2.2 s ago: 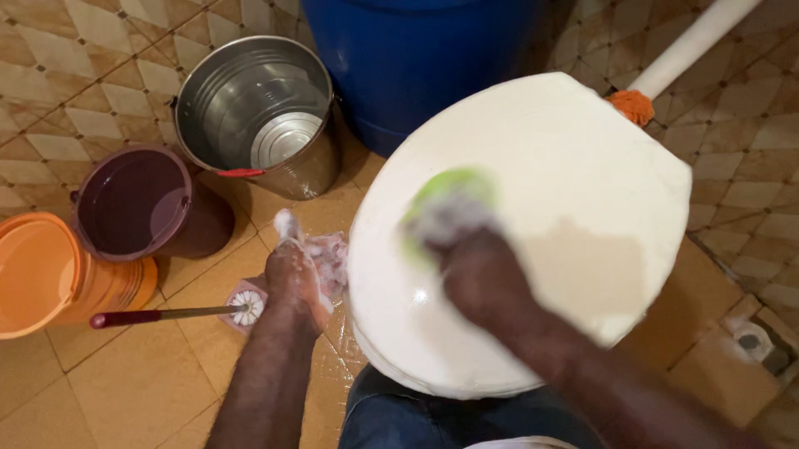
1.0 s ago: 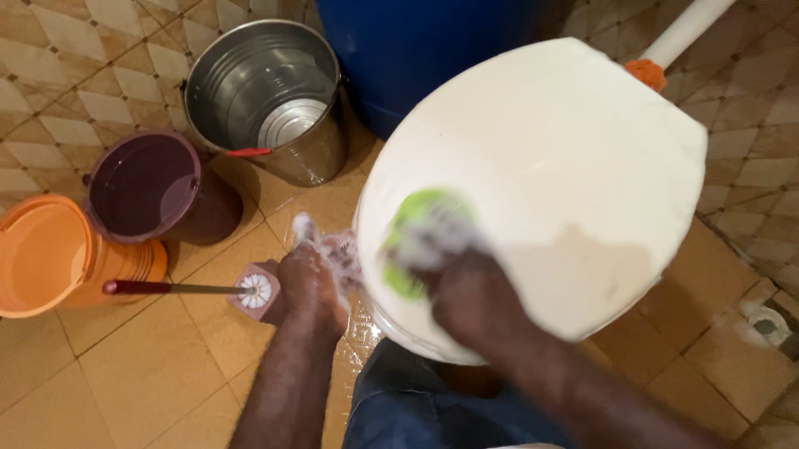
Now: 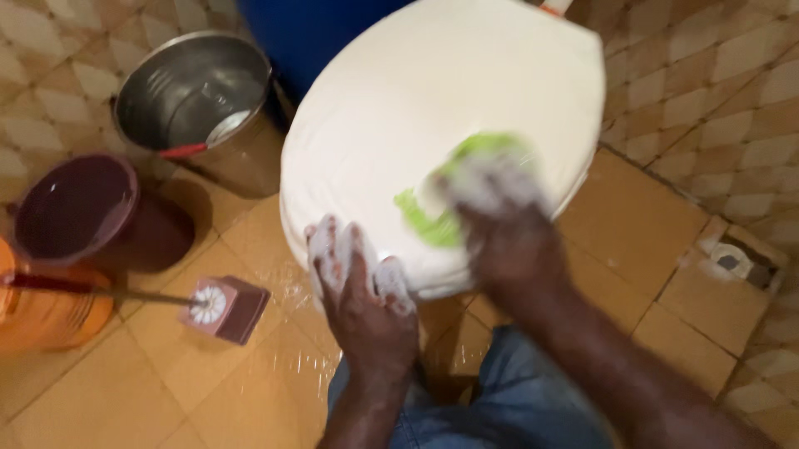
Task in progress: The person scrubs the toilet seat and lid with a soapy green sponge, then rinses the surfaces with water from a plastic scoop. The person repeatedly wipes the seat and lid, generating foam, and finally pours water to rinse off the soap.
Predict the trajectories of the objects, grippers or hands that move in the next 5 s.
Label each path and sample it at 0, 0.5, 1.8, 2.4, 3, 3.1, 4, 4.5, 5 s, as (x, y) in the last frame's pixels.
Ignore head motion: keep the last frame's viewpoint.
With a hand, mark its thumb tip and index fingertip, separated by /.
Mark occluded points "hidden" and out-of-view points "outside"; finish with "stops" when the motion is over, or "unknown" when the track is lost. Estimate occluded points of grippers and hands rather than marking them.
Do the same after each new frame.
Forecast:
green mesh sponge: (472, 181) (506, 186) (417, 233) (500, 174) (509, 147) (506, 144) (536, 110) outside outside
white toilet lid: (443, 135) (443, 135) (443, 135) (443, 135) (443, 135) (427, 134) (415, 117) outside outside
left hand: (389, 258)/(354, 227) (402, 279)/(370, 245) (369, 291)/(352, 271) (364, 305)/(334, 270) (339, 287)/(309, 252) (328, 278)/(299, 247) (288, 146)/(322, 122) outside outside
right hand: (457, 223)/(433, 182) (481, 223)/(470, 175) (408, 287)/(385, 245) (476, 198)/(503, 134) (507, 186)/(517, 119) (495, 191)/(509, 124) (562, 112)/(579, 64) (749, 6)/outside outside

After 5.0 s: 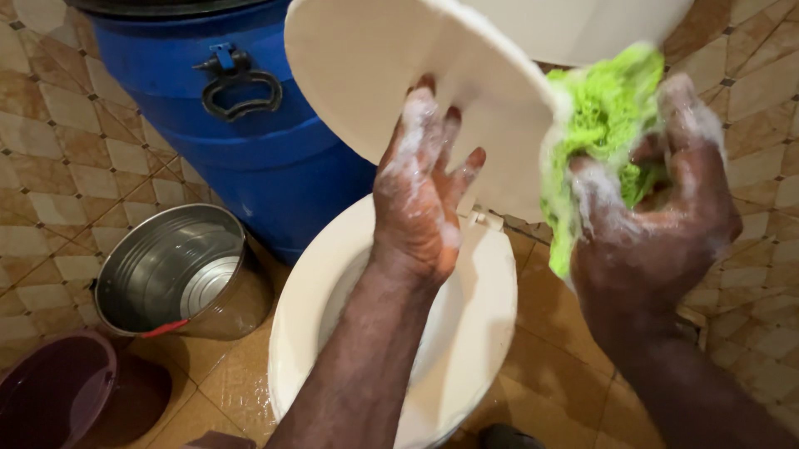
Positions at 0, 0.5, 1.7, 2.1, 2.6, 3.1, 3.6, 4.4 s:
green mesh sponge: (602, 131) (606, 67) (532, 147) (533, 163) (517, 169) (529, 209) (554, 182) (515, 214)
white toilet lid: (443, 100) (483, 81) (498, 104) stops
left hand: (409, 108)/(421, 88) (472, 112)/(494, 104) (479, 171)/(488, 176) (500, 158)/(515, 160) (493, 179)/(516, 185) (471, 207)/(512, 211) (464, 213)/(490, 225) (478, 243)/(482, 217)
right hand: (591, 164)/(660, 100) (596, 117)/(600, 87) (536, 189)/(552, 148) (546, 202)/(553, 159) (526, 217)/(513, 179) (513, 256)/(513, 252) (545, 231)/(541, 200) (501, 258)/(500, 252)

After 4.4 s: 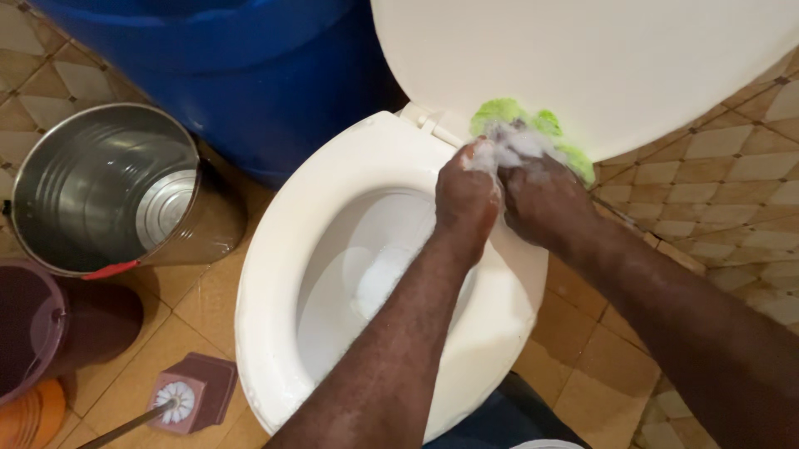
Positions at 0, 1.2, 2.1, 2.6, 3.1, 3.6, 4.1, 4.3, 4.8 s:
green mesh sponge: (531, 135) (509, 136) (492, 134) (507, 147) (486, 134) (459, 122) (520, 123) (513, 103) (577, 125)
left hand: (482, 175)/(489, 138) (469, 193)/(463, 153) (471, 180)/(466, 147) (459, 200)/(464, 168) (457, 194)/(457, 164) (439, 191)/(441, 163) (438, 198)/(435, 153) (437, 201)/(439, 155) (441, 187)/(433, 140)
right hand: (508, 192)/(505, 183) (512, 195)/(502, 195) (480, 199)/(476, 193) (496, 217)/(487, 194) (470, 204)/(473, 189) (452, 184)/(451, 178) (498, 204)/(497, 172) (495, 189)/(489, 166) (552, 194)/(556, 135)

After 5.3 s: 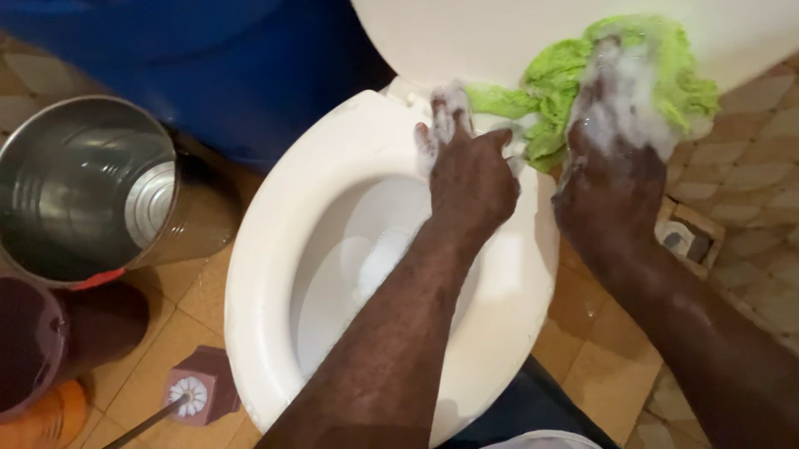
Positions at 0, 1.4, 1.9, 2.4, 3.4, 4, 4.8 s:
green mesh sponge: (612, 85) (572, 175) (552, 151) (520, 140) (537, 111) (517, 95) (493, 48)
left hand: (509, 169)/(509, 130) (546, 158)/(553, 136) (521, 136)/(540, 139) (474, 124)/(503, 115) (503, 66)/(515, 77) (468, 66)/(486, 66) (428, 47)/(465, 53)
right hand: (573, 170)/(574, 130) (600, 163)/(598, 139) (586, 124)/(571, 94) (570, 103)/(542, 83) (563, 116)/(548, 96) (540, 93)/(545, 23) (482, 117)/(477, 89)

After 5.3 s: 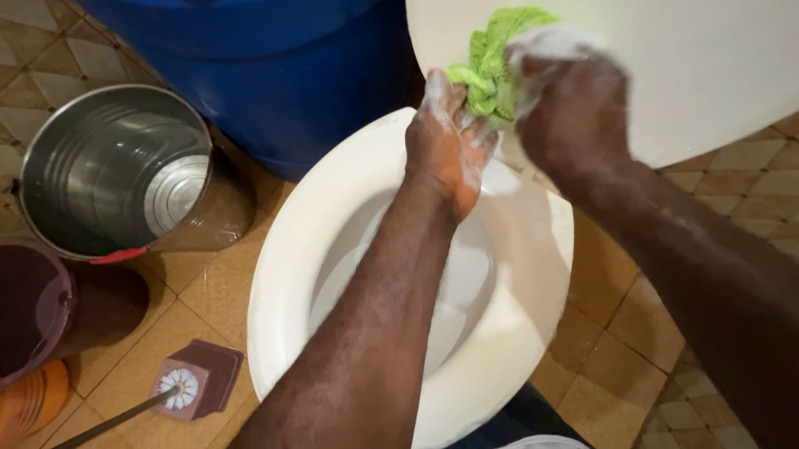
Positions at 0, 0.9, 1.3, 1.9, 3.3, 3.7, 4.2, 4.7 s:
green mesh sponge: (506, 60) (498, 49) (493, 81) (471, 39) (526, 23) outside outside outside
left hand: (430, 77)/(459, 88) (431, 105)/(454, 108) (462, 153)/(459, 109) (468, 171)/(473, 148) (470, 156)/(457, 105) (470, 159)/(457, 105) (473, 163)/(462, 107) (492, 169)/(479, 110)
right hand: (542, 85)/(522, 69) (488, 114)/(475, 96) (485, 102)/(471, 68) (474, 100)/(466, 82) (509, 92)/(495, 62) (517, 65)/(517, 15) (539, 66)/(554, 31) (577, 54)/outside

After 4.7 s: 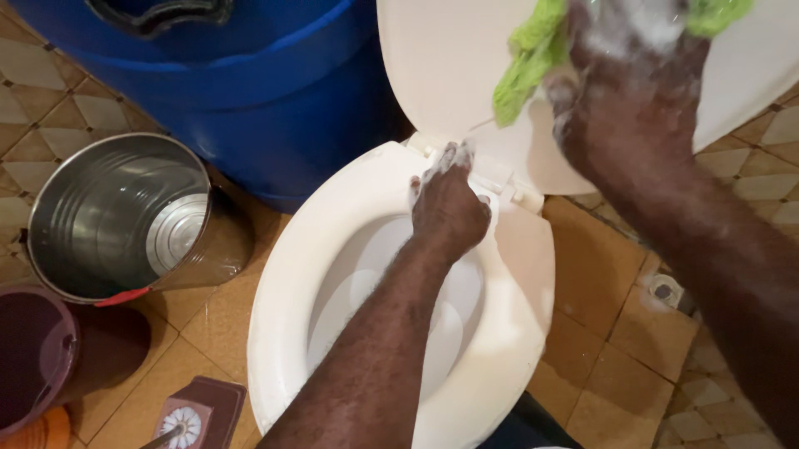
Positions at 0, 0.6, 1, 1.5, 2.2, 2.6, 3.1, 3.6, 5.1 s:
green mesh sponge: (605, 22) (612, 39) (565, 57) (653, 57) (583, 128) (567, 126) (530, 102) (485, 113) (503, 139)
left hand: (483, 200)/(467, 144) (491, 193)/(473, 137) (490, 196)/(473, 144) (494, 199)/(477, 148) (495, 204)/(477, 158) (500, 206)/(480, 159) (487, 210)/(477, 174) (467, 211)/(463, 178) (456, 209)/(435, 152)
right hand: (552, 94)/(560, 37) (534, 124)/(557, 48) (528, 138)/(573, 58) (538, 142)/(598, 59) (515, 187)/(551, 128) (514, 184)/(539, 136) (503, 128)/(513, 90) (481, 173)/(477, 156) (487, 186)/(467, 147)

